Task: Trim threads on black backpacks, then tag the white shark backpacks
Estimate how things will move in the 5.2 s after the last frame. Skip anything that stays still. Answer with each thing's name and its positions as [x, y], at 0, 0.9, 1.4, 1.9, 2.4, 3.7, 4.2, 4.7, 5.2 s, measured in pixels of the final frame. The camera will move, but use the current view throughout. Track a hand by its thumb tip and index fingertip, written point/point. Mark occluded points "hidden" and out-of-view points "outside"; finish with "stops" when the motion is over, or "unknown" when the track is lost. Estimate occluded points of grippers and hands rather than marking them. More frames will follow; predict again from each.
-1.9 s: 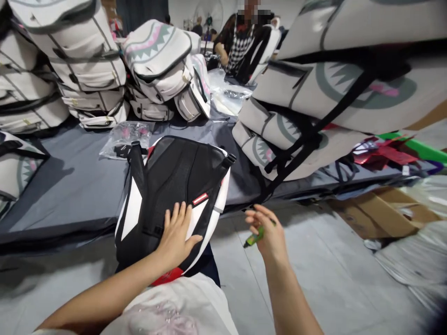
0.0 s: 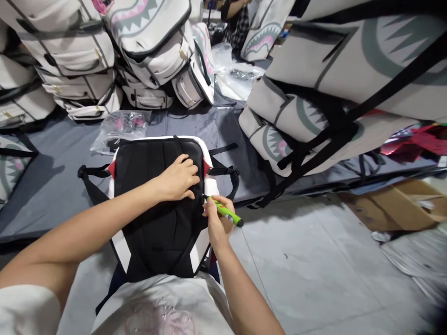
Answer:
black-backed white shark backpack: [161, 207] [160, 203] [159, 200] [157, 191] [158, 185] [160, 193] [162, 196] [164, 198] [152, 204]
green thread-trimming pen: [226, 213] [221, 204] [220, 201] [219, 194] [221, 199] [221, 210] [220, 210] [222, 209] [242, 239]
left hand: [194, 197]/[193, 185] [190, 201]/[190, 196] [190, 201]/[190, 196] [189, 198]/[191, 196] [193, 198]/[191, 196] [192, 200]/[192, 197] [192, 199]/[192, 196] [192, 200]/[192, 195] [189, 209]/[180, 196]
right hand: [209, 199]/[211, 197] [201, 194]/[203, 200] [203, 191]/[204, 199] [201, 190]/[203, 198] [201, 191]/[203, 198] [201, 200]/[201, 201] [201, 200]/[203, 200] [201, 199]/[203, 199] [208, 223]/[210, 209]

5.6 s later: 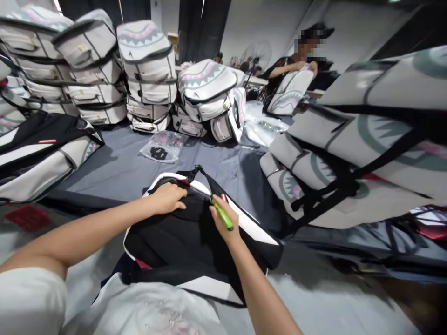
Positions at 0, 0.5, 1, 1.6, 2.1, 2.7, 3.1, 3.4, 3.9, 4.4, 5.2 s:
black-backed white shark backpack: [199, 240] [194, 226] [192, 225] [192, 218] [191, 220] [192, 215] [189, 215] [188, 214] [186, 214] [184, 211] [182, 209]
green thread-trimming pen: [223, 215] [205, 206] [202, 210] [207, 204] [195, 185] [212, 202] [199, 199] [197, 201] stops
left hand: [185, 204]/[183, 198] [182, 188]/[192, 165] [184, 196]/[195, 167] [184, 197]/[199, 171] [182, 193]/[196, 171] [185, 195]/[195, 171] [186, 195]/[194, 172] [186, 195]/[194, 172] [186, 194]/[194, 172] stops
right hand: [214, 203]/[214, 194] [195, 196]/[194, 184] [193, 201]/[189, 194] [199, 193]/[199, 184] [194, 188]/[194, 175] [202, 197]/[205, 193] [194, 203]/[189, 197] [192, 203]/[188, 198] [190, 201]/[187, 199] stops

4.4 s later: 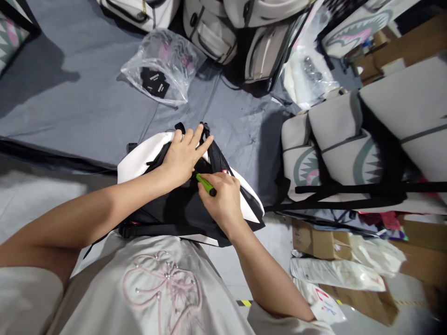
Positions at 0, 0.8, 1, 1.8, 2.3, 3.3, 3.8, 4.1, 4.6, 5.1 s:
black-backed white shark backpack: [189, 191] [187, 189] [187, 189] [190, 187] [191, 186] [192, 187] [192, 188] [196, 191] [203, 198] [203, 198]
left hand: [192, 166]/[211, 137] [193, 163]/[211, 136] [193, 165]/[211, 136] [213, 175]/[215, 136] [212, 175]/[215, 136] [201, 169]/[212, 136] [201, 171]/[213, 137] [185, 167]/[210, 136] [171, 168]/[201, 135] [164, 165]/[191, 130]
right hand: [199, 182]/[196, 177] [203, 185]/[193, 177] [204, 184]/[195, 176] [202, 182]/[196, 174] [201, 180]/[197, 172] [203, 182]/[198, 174] [203, 182]/[197, 174] [199, 181]/[194, 174] [190, 181]/[187, 173] [191, 185]/[188, 176]

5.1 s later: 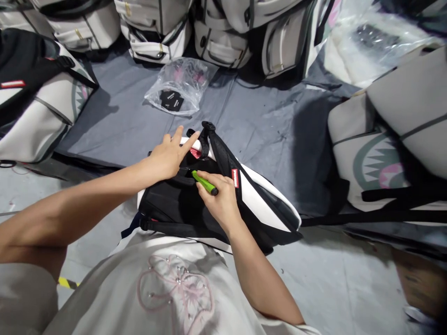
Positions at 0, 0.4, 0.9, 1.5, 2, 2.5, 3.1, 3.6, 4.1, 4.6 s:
green thread-trimming pen: [205, 182] [193, 181] [193, 181] [197, 180] [197, 177] [197, 177] [195, 180] stops
right hand: [199, 184]/[195, 175] [187, 181]/[182, 173] [189, 181]/[183, 173] [186, 181]/[186, 173] [190, 181]/[181, 174] [190, 180]/[182, 174] [186, 178]/[184, 172] [190, 181]/[183, 174] stops

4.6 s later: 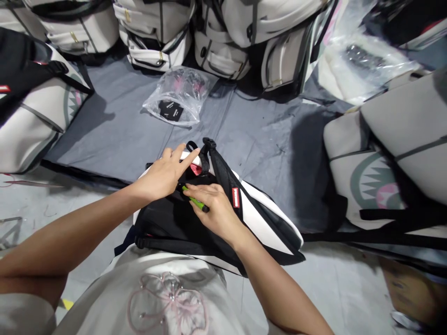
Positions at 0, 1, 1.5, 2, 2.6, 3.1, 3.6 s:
black-backed white shark backpack: [212, 214] [192, 210] [194, 198] [194, 198] [201, 219] [201, 228] [201, 227]
green thread-trimming pen: [196, 200] hidden hidden [224, 135] [249, 154] [202, 192] [222, 196]
clear plastic bag of tags: [179, 96] [179, 96] [189, 107] stops
left hand: [171, 176]/[196, 150] [170, 180]/[196, 151] [170, 189]/[196, 152] [167, 187]/[195, 152] [173, 181]/[195, 150] [172, 185]/[177, 148] [166, 200]/[155, 173]
right hand: [191, 201]/[181, 194] [190, 130]/[179, 128] [207, 138]/[205, 136] [204, 130]/[203, 131] [223, 151]/[221, 151] [203, 192]/[193, 191] [192, 195]/[187, 196]

